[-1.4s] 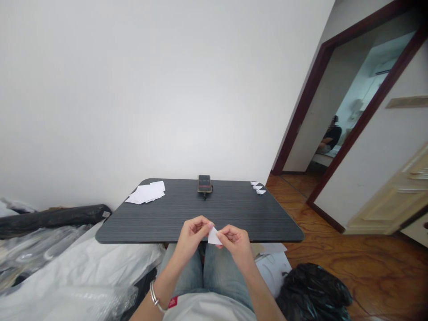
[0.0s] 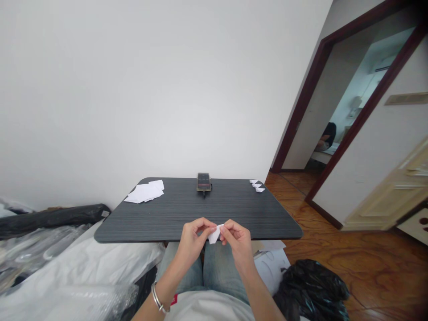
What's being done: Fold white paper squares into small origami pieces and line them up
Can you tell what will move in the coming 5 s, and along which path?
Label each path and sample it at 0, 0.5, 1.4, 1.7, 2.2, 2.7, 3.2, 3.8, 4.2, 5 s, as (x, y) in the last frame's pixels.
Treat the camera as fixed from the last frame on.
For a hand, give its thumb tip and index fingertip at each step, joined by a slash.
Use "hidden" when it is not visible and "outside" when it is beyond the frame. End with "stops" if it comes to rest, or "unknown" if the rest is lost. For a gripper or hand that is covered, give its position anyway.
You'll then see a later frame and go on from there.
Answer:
left hand: (216, 227)/(217, 231) (215, 228)/(216, 232) (220, 230)/(220, 227) (224, 235)/(220, 227) (221, 232)/(219, 224) (220, 231)/(217, 225) (214, 222)/(214, 227) (217, 225)/(218, 232) (221, 232)/(219, 237) (221, 234)/(221, 238)
right hand: (221, 227)/(221, 234) (222, 226)/(220, 232) (222, 225)/(223, 234) (223, 225)/(225, 236) (223, 225)/(225, 235) (222, 226)/(223, 234) (219, 228)/(218, 226) (219, 226)/(221, 231) (220, 226)/(222, 230) (220, 226)/(224, 223)

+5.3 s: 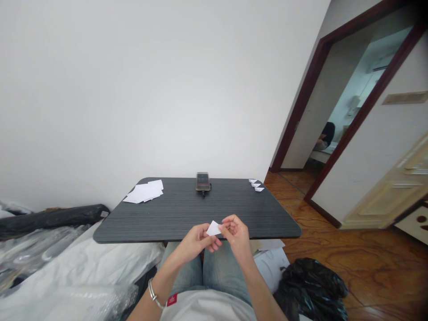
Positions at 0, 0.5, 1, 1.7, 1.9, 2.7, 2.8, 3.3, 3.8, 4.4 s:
left hand: (221, 237)/(221, 236) (218, 230)/(217, 234) (219, 231)/(218, 235) (213, 235)/(219, 237) (211, 238)/(213, 222) (215, 232)/(217, 223) (216, 233)/(218, 223) (214, 228)/(218, 229) (217, 230)/(215, 237) (213, 227)/(215, 236)
right hand: (219, 226)/(223, 224) (216, 228)/(218, 235) (216, 228)/(221, 237) (221, 226)/(219, 235) (224, 223)/(222, 233) (217, 228)/(214, 231) (217, 228)/(215, 231) (218, 226)/(218, 229) (217, 228)/(216, 232) (216, 228)/(217, 232)

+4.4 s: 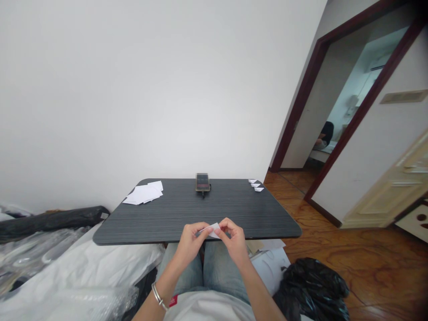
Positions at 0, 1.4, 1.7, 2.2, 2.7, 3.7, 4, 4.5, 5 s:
white folded origami paper: (215, 231) (210, 224) (211, 223) (210, 224) (208, 228) (212, 232) (213, 232) stops
left hand: (212, 228)/(215, 237) (196, 217)/(201, 212) (215, 230)/(212, 233) (216, 229)/(213, 236) (213, 227)/(211, 231) (213, 228)/(207, 234) (216, 233)/(210, 239) (216, 233)/(213, 242) (214, 232)/(213, 243)

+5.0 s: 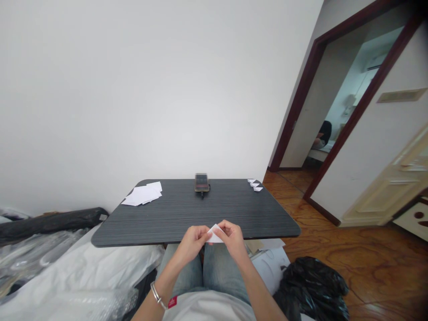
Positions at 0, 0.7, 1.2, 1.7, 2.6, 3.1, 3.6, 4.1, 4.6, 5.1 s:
white folded origami paper: (215, 235) (213, 233) (211, 234) (209, 234) (211, 234) (214, 226) stops
left hand: (213, 232)/(213, 244) (211, 228)/(210, 235) (211, 227)/(207, 234) (209, 224)/(206, 231) (210, 224)/(209, 236) (213, 234)/(214, 223) (211, 232)/(213, 224) stops
right hand: (214, 229)/(215, 232) (212, 233)/(216, 239) (212, 231)/(214, 238) (215, 228)/(215, 237) (212, 232)/(217, 239) (218, 224)/(220, 232) (217, 232)/(215, 222) (217, 231)/(215, 223) (217, 231)/(214, 226) (216, 231)/(215, 229)

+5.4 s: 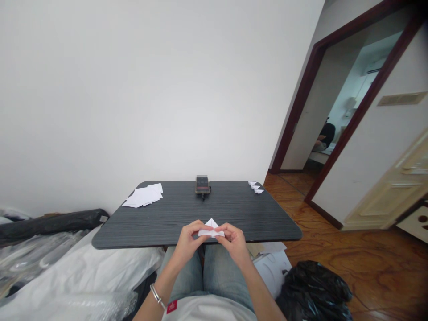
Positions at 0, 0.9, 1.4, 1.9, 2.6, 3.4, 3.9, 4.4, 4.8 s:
left hand: (211, 234)/(214, 231) (209, 232)/(210, 232) (205, 233)/(204, 237) (206, 229)/(204, 235) (208, 226)/(203, 221) (210, 228)/(208, 220) (210, 228)/(210, 221) (206, 225)/(206, 217) (204, 224)/(203, 216)
right hand: (215, 235)/(215, 234) (218, 231)/(218, 235) (218, 235)/(219, 236) (221, 231)/(222, 236) (219, 229)/(224, 230) (219, 229)/(223, 225) (216, 232)/(221, 222) stops

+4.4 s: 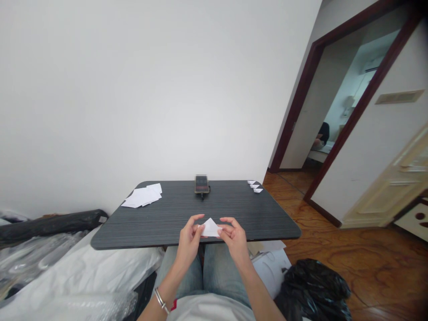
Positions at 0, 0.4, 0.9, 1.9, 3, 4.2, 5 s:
left hand: (206, 225)/(205, 216) (204, 223)/(203, 216) (210, 229)/(205, 218) (209, 229)/(204, 221) (205, 226)/(205, 221) (205, 227)/(204, 234) (201, 230)/(205, 233)
right hand: (218, 229)/(221, 221) (218, 228)/(220, 222) (218, 229)/(219, 223) (216, 230)/(215, 231) (220, 228)/(219, 233) (219, 229)/(219, 236) (219, 226)/(217, 228)

